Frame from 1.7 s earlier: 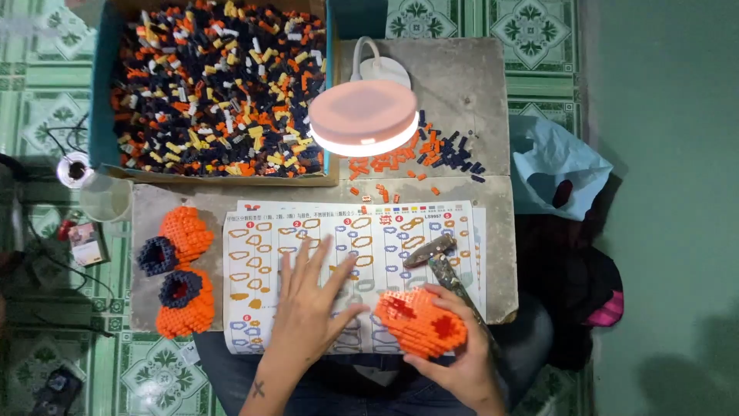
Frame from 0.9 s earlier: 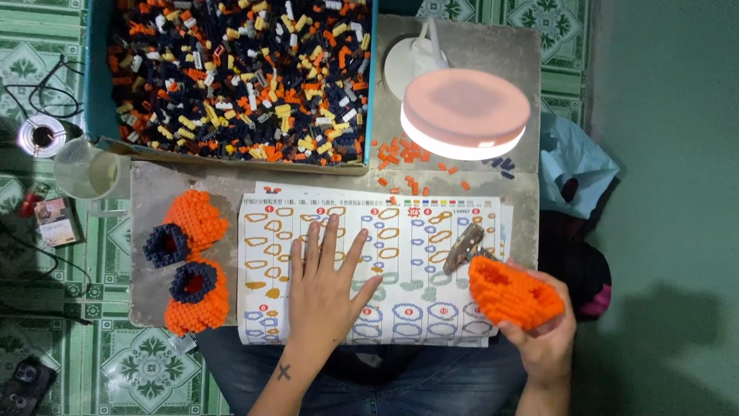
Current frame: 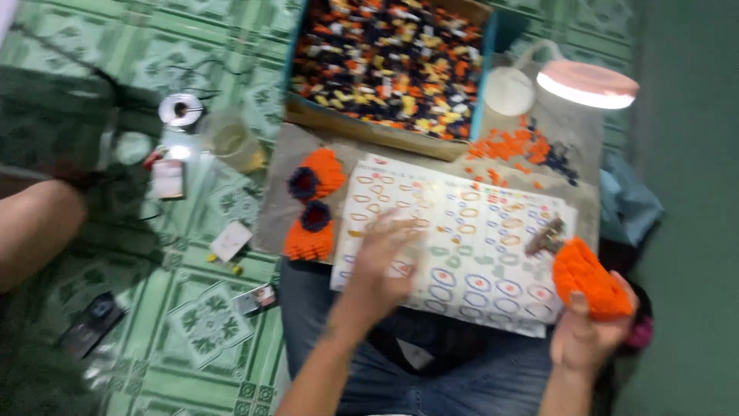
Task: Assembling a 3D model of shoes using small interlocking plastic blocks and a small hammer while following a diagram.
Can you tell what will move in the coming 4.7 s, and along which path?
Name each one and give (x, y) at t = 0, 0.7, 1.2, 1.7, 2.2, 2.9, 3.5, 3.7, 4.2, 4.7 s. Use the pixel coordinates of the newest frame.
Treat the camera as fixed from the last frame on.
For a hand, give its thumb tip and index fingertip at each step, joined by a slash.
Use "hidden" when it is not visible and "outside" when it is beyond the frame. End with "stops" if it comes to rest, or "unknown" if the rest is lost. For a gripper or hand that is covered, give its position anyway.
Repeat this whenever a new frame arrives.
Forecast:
large orange block assembly with two holes: (590, 281) (647, 249) (601, 67) (615, 112) stops
orange block shoe with navy collar: (309, 232) (313, 242) (451, 242) (445, 243) (483, 257) (503, 276) (505, 259) (504, 258) (511, 265) (530, 314)
orange block shoe with navy collar: (316, 174) (316, 174) (316, 174) (336, 168) (429, 223) (452, 223) (452, 231) (448, 231) (448, 230) (438, 221)
left hand: (415, 261)/(421, 234) (330, 266)/(297, 224) (482, 279)/(430, 215) (354, 189)/(328, 148) (401, 230)/(444, 189) (430, 245)/(452, 191) (434, 263)/(445, 184) (437, 259)/(438, 187) (436, 261)/(439, 191) (406, 245)/(429, 191)
right hand: (577, 298)/(616, 278) (617, 270)/(665, 250) (575, 113)/(630, 96) (413, 271)/(477, 216) (490, 292)/(514, 239) (479, 301)/(525, 266) (505, 291)/(547, 253) (502, 291)/(546, 251) (497, 294)/(541, 261) (512, 345)/(554, 308)

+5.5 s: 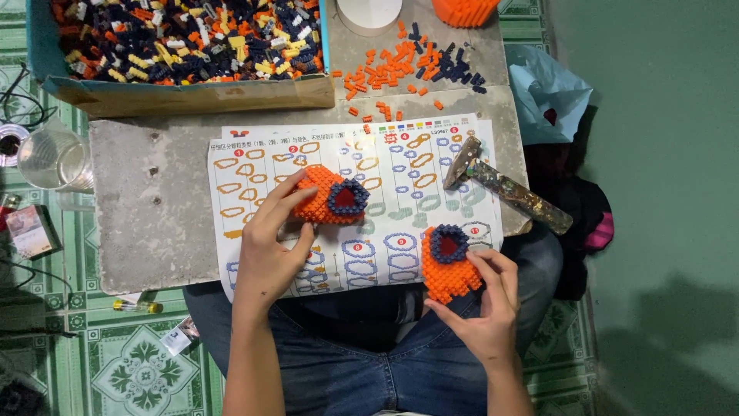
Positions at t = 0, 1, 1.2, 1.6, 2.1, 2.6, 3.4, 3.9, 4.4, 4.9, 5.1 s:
orange block shoe with navy collar: (449, 262) (437, 249) (440, 235) (439, 236) (420, 223) (416, 221) (447, 238) (463, 232) (457, 231) (432, 243) (382, 264)
orange block shoe with navy collar: (329, 195) (339, 202) (336, 200) (336, 200) (327, 206) (329, 208) (336, 223) (331, 225) (337, 213) (351, 188) (389, 164)
left hand: (307, 231)/(315, 190) (334, 236)/(319, 181) (344, 237)/(313, 181) (346, 240)/(320, 182) (356, 249)/(317, 178) (347, 245)/(323, 179) (349, 255)/(327, 192) (346, 249)/(325, 182) (333, 237)/(322, 186) (358, 220)/(331, 165) (385, 203)/(367, 143)
right hand: (428, 302)/(467, 252) (461, 274)/(442, 236) (473, 245)/(457, 222) (426, 266)/(452, 219) (441, 249)/(434, 214) (413, 257)/(438, 215) (444, 271)/(470, 230) (494, 252)/(485, 208) (430, 263)/(476, 205) (437, 276)/(437, 230) (395, 299)/(385, 253)

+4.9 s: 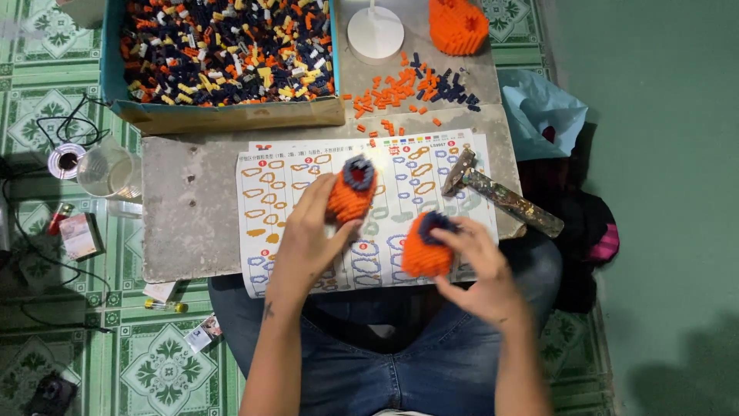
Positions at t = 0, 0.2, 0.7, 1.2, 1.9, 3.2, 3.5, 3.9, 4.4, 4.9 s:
orange block shoe with navy collar: (428, 244) (382, 262) (385, 266) (413, 256) (474, 258) (458, 246) (451, 246) (439, 245) stops
orange block shoe with navy collar: (352, 190) (386, 171) (388, 170) (388, 170) (371, 178) (359, 190) (358, 190) (353, 186) (348, 178) (346, 177)
left hand: (360, 221)/(337, 173) (385, 208)/(368, 155) (376, 271)/(374, 230) (397, 250)/(393, 218) (373, 208)/(354, 156) (357, 222)/(337, 169) (356, 222)/(335, 169) (354, 215)/(330, 168) (342, 207)/(322, 167) (344, 206)/(325, 164)
right hand: (435, 275)/(431, 231) (396, 296)/(385, 250) (411, 290)/(394, 259) (406, 297)/(434, 238) (469, 297)/(497, 245) (442, 285)/(481, 241) (429, 286)/(470, 247) (424, 281)/(459, 249) (429, 283)/(460, 250) (428, 280)/(472, 212)

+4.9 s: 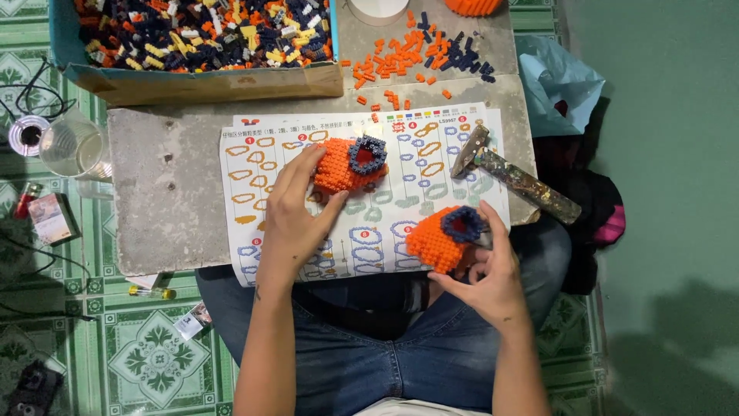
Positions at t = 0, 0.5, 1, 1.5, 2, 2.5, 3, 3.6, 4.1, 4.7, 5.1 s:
orange block shoe with navy collar: (445, 238) (456, 254) (443, 249) (435, 242) (441, 219) (459, 211) (418, 184) (348, 164) stops
orange block shoe with navy collar: (350, 163) (351, 163) (350, 164) (349, 162) (348, 163) (350, 171) (335, 205) (376, 254) (425, 259) (442, 242) (460, 248)
left hand: (345, 193)/(324, 146) (345, 195)/(324, 147) (344, 194)/(324, 148) (342, 192)/(323, 148) (344, 193)/(325, 149) (336, 197)/(329, 153) (318, 235)/(313, 190) (357, 293)/(348, 241) (406, 298)/(392, 253) (423, 312)/(425, 279) (388, 290)/(394, 268)
right hand: (436, 273)/(486, 201) (438, 290)/(485, 219) (423, 285)/(478, 222) (415, 273)/(470, 218) (448, 234)/(471, 203) (478, 225)/(492, 199) (431, 201)/(459, 173) (465, 217)/(459, 182) (445, 279)/(454, 241) (448, 284)/(472, 214) (449, 287)/(483, 211)

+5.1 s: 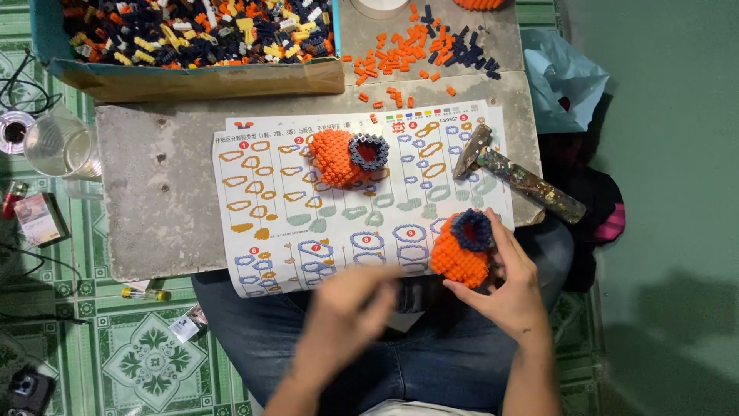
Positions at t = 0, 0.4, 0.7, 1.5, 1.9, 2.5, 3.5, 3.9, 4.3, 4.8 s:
orange block shoe with navy collar: (348, 158) (350, 158) (351, 167) (386, 211) (387, 211) (385, 215) (380, 215) stops
orange block shoe with navy collar: (463, 247) (462, 248) (459, 249) (432, 242) (434, 241) (448, 231) (444, 220) (443, 218) (453, 228) (461, 265)
left hand: (390, 292)/(397, 270) (333, 206)/(320, 134) (350, 203)/(314, 144) (372, 251)/(361, 191) (375, 253)/(364, 192) (383, 257)/(367, 191) (368, 252)/(368, 198) (364, 251)/(368, 199) (368, 250)/(366, 195) (379, 254)/(366, 188)
right hand: (451, 286)/(487, 210) (452, 286)/(483, 218) (445, 285)/(480, 221) (421, 281)/(446, 214) (426, 281)/(445, 211) (445, 264)/(461, 202) (454, 256)/(458, 193) (451, 256)/(456, 193) (465, 271)/(462, 205) (494, 300)/(452, 232)

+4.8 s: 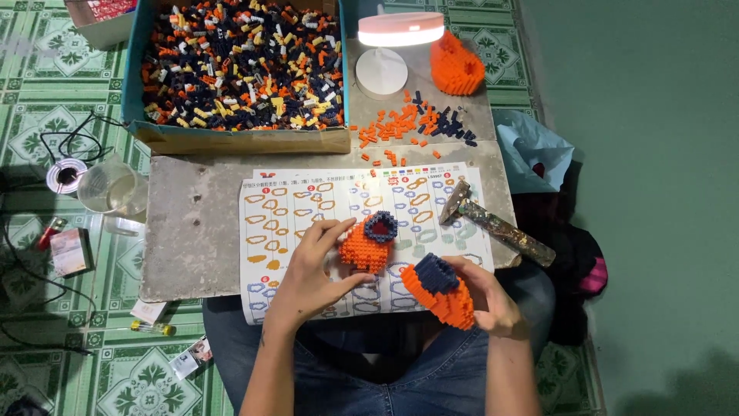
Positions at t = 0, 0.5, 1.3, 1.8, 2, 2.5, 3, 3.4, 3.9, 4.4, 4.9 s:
orange block shoe with navy collar: (439, 290) (433, 319) (442, 353) (442, 360) (444, 362) (425, 342) (443, 304) (450, 271) (440, 261) (419, 280) (419, 285)
left hand: (368, 279)/(358, 221) (393, 308)/(395, 287) (403, 346)/(401, 330) (401, 350)/(401, 332) (405, 355)/(408, 336) (403, 339)/(406, 315) (415, 296)/(424, 273) (421, 262)/(432, 238) (439, 283)/(445, 233) (437, 313)/(433, 248) (441, 312)/(430, 255)
right hand: (467, 320)/(432, 262) (469, 349)/(424, 289) (496, 364)/(423, 311) (510, 364)/(428, 330) (490, 364)/(433, 336) (430, 364)/(416, 325) (444, 305)/(432, 293) (451, 279)/(437, 267) (450, 276)/(443, 261) (439, 278)/(435, 270) (439, 273)/(433, 273)

